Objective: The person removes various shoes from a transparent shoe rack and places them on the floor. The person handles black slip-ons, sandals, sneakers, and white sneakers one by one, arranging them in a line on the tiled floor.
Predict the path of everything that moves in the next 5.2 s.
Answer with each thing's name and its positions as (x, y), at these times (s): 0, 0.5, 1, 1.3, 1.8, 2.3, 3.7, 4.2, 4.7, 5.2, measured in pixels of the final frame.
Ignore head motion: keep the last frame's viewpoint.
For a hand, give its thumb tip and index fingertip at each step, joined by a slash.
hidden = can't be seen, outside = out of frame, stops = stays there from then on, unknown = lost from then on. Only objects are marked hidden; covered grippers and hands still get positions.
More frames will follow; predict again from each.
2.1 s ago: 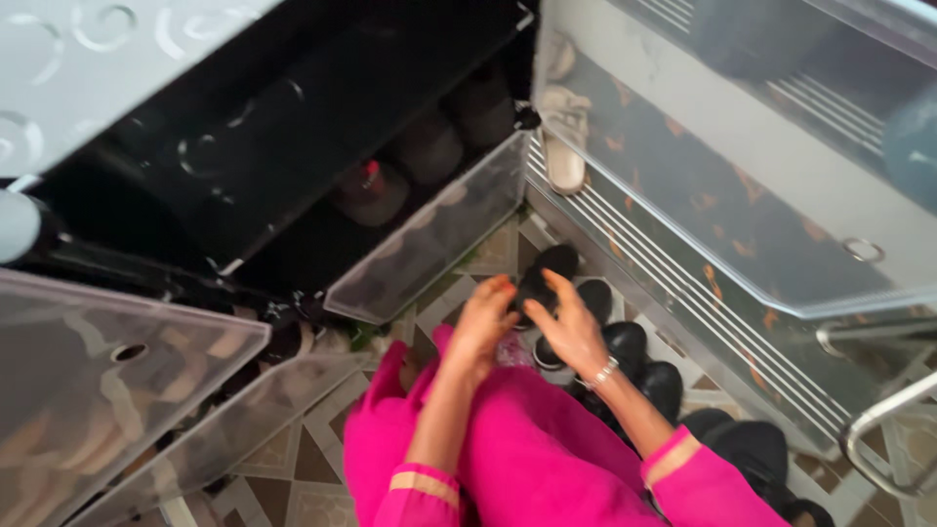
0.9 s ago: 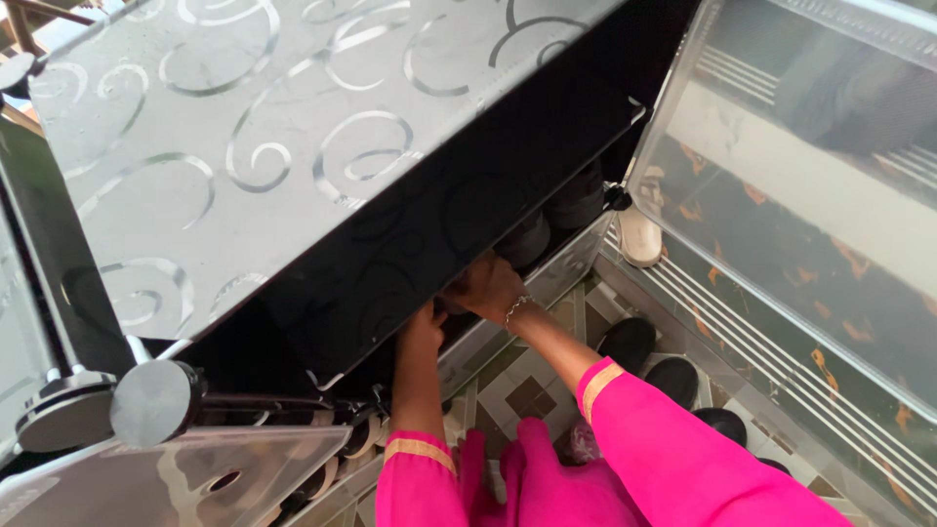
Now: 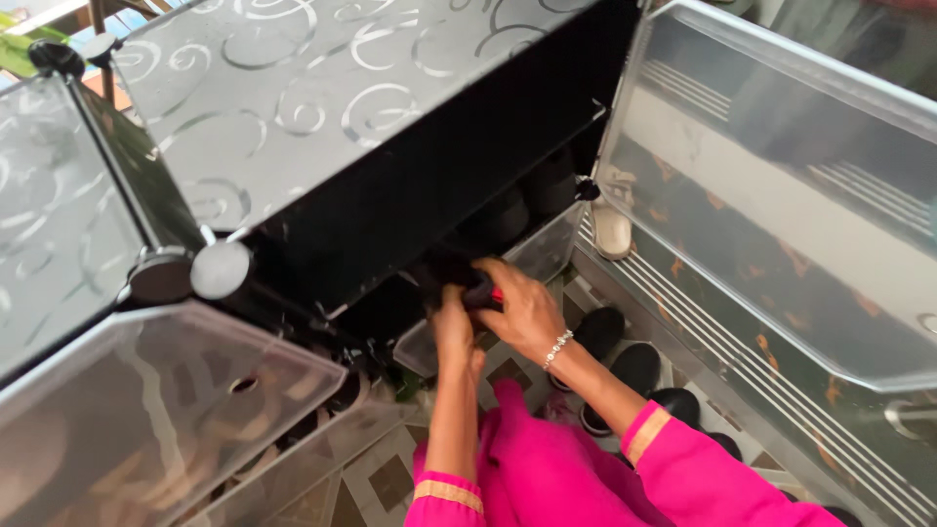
black lace-up sneaker with red heel tab: (460, 278) (566, 291) (674, 368) (741, 417) outside outside outside outside stops
black slip-on shoe: (498, 220) (498, 220) (498, 220) (498, 220) (498, 220) (498, 220) (498, 220) (498, 220) (498, 220) (525, 213)
left hand: (455, 281)/(464, 281) (577, 326)/(552, 318) (689, 433)/(650, 405) (738, 494)/(677, 448) outside outside outside outside (609, 346)/(600, 337) (542, 210)/(517, 213)
right hand: (480, 310)/(478, 261) (606, 370)/(623, 318) (711, 482)/(741, 443) outside/(785, 514) outside outside outside outside (627, 397)/(651, 334) (540, 215)/(559, 159)

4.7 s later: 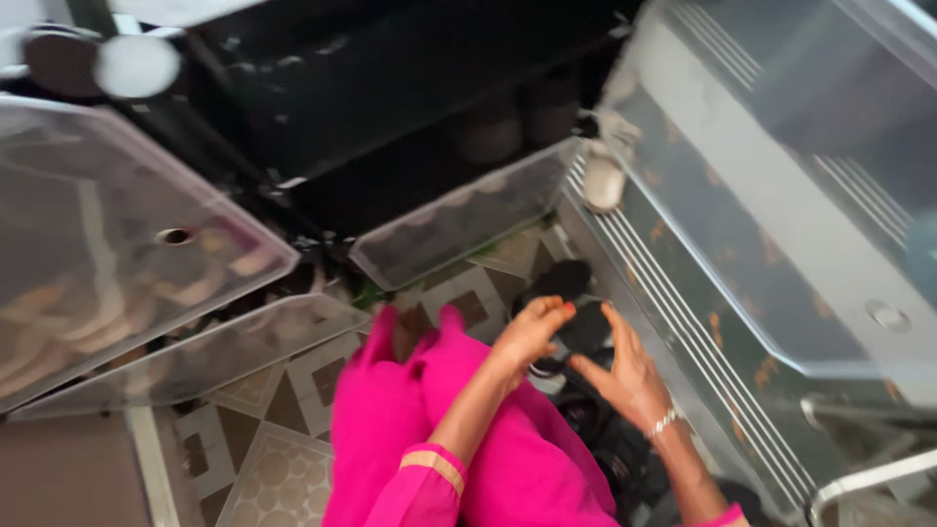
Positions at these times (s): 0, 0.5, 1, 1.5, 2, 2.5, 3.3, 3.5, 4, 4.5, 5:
black slip-on shoe: (489, 135) (526, 153) (542, 134) (550, 141) (523, 183) (562, 214) (635, 350) (659, 377) (713, 480) outside (715, 526)
left hand: (570, 308)/(561, 300) (529, 157)/(501, 159) (553, 121)/(533, 116) (547, 132)/(503, 147) (538, 183)/(483, 194) (594, 261)/(531, 252) (652, 406)/(592, 380) (665, 439)/(611, 399) outside/(644, 474) outside/(657, 518) outside/(646, 508)
right hand: (577, 361)/(612, 304) (526, 161)/(558, 102) (544, 111)/(554, 90) (551, 138)/(558, 115) (544, 216)/(563, 189) (604, 297)/(627, 253) (664, 447)/(685, 434) (672, 481)/(695, 473) outside outside outside

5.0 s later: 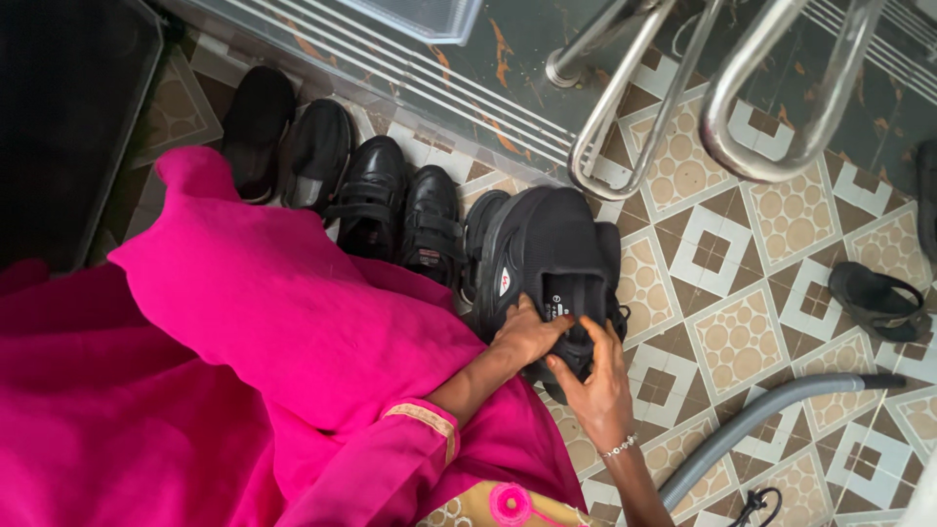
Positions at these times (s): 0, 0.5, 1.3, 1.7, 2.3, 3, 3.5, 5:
black slip-on shoe: (564, 278) (560, 276) hidden hidden hidden hidden hidden (601, 293)
black slip-on shoe: outside outside outside outside outside outside (87, 84) (548, 239)
left hand: (572, 319)/(517, 293) (553, 296)/(511, 275) (290, 135)/(282, 134) outside outside outside/(98, 2) (275, 144)/(241, 128) (532, 288)/(500, 260)
right hand: (551, 360)/(587, 318) (549, 325)/(585, 266) (293, 128)/(278, 41) outside outside (130, 41)/outside (317, 197)/(322, 149) (531, 325)/(549, 309)

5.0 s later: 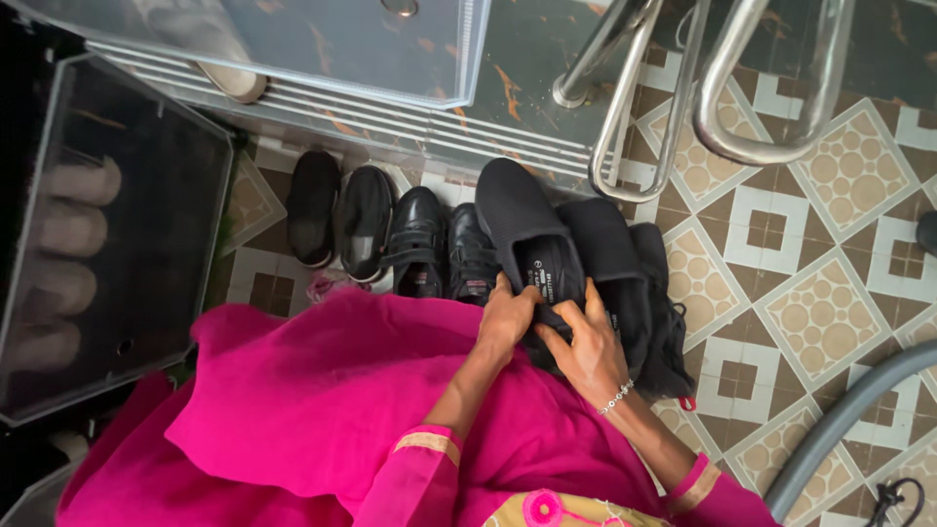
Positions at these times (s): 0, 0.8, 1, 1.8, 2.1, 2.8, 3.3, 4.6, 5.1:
black slip-on shoe: (530, 242) (515, 248) (513, 252) (490, 245) (495, 266) stops
translucent shoe rack door: (117, 234) (117, 234) (117, 234) (117, 234) (117, 234) (117, 234) (117, 234) (126, 238) (153, 225)
left hand: (534, 293)/(501, 271) (506, 316)/(485, 287) (505, 317)/(485, 286) (501, 302)/(484, 284) (503, 297)/(485, 283) (454, 279)/(434, 259) (376, 280)/(365, 260) (135, 407)/(56, 384) (154, 395)/(138, 373)
right hand: (538, 330)/(553, 310) (525, 346)/(530, 328) (523, 345)/(529, 326) (507, 339)/(513, 303) (514, 325)/(503, 294) (475, 310)/(455, 275) (405, 313)/(374, 279) (115, 352)/(28, 346) (122, 341)/(78, 343)

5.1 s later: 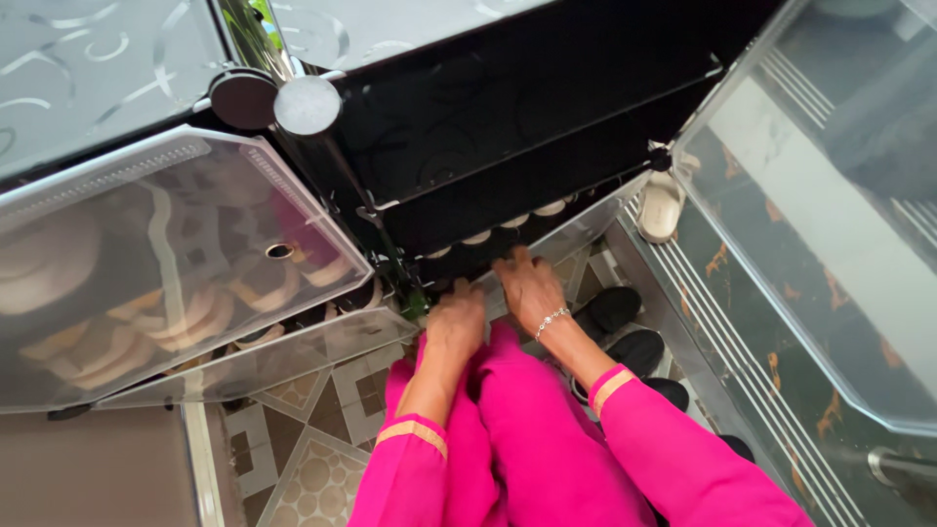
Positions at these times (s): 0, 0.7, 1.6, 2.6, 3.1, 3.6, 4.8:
translucent shoe rack door: (564, 242) (575, 249) (574, 260) (597, 247) stops
left hand: (471, 314)/(475, 295) (523, 337)/(527, 312) (584, 365)/(564, 317) (451, 267)/(433, 256) (451, 262)/(447, 264) (457, 262)/(445, 258) (467, 268)/(459, 273)
right hand: (512, 280)/(497, 262) (551, 298)/(546, 294) (593, 313)/(582, 307) (462, 267)/(458, 236) (459, 275)/(447, 250) (452, 280)/(445, 259) (484, 284)/(472, 263)

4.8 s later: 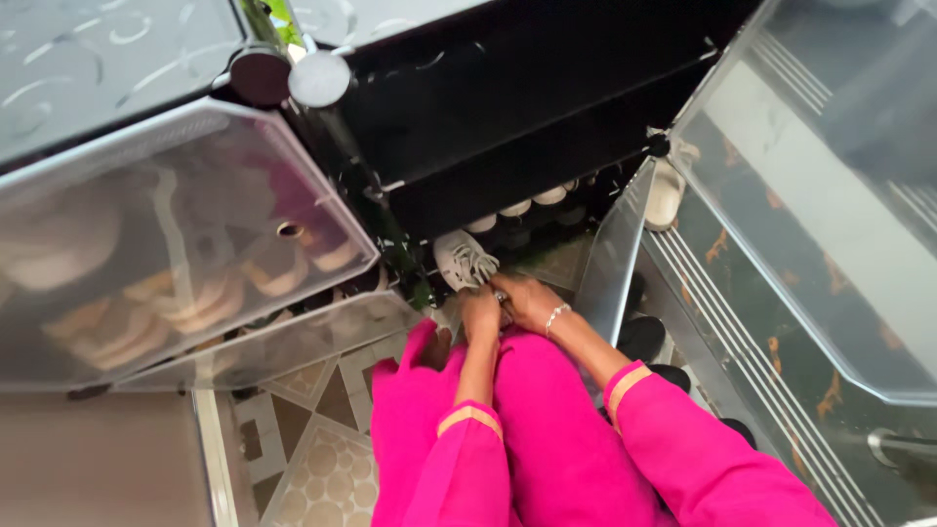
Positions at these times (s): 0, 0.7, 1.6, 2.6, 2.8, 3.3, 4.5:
white lace-up sneaker: (466, 263) (533, 268) outside outside outside outside outside
left hand: (483, 284)/(474, 289) (520, 286)/(509, 281) outside outside outside outside outside
right hand: (503, 301)/(491, 279) (534, 324)/(540, 298) outside outside outside outside outside

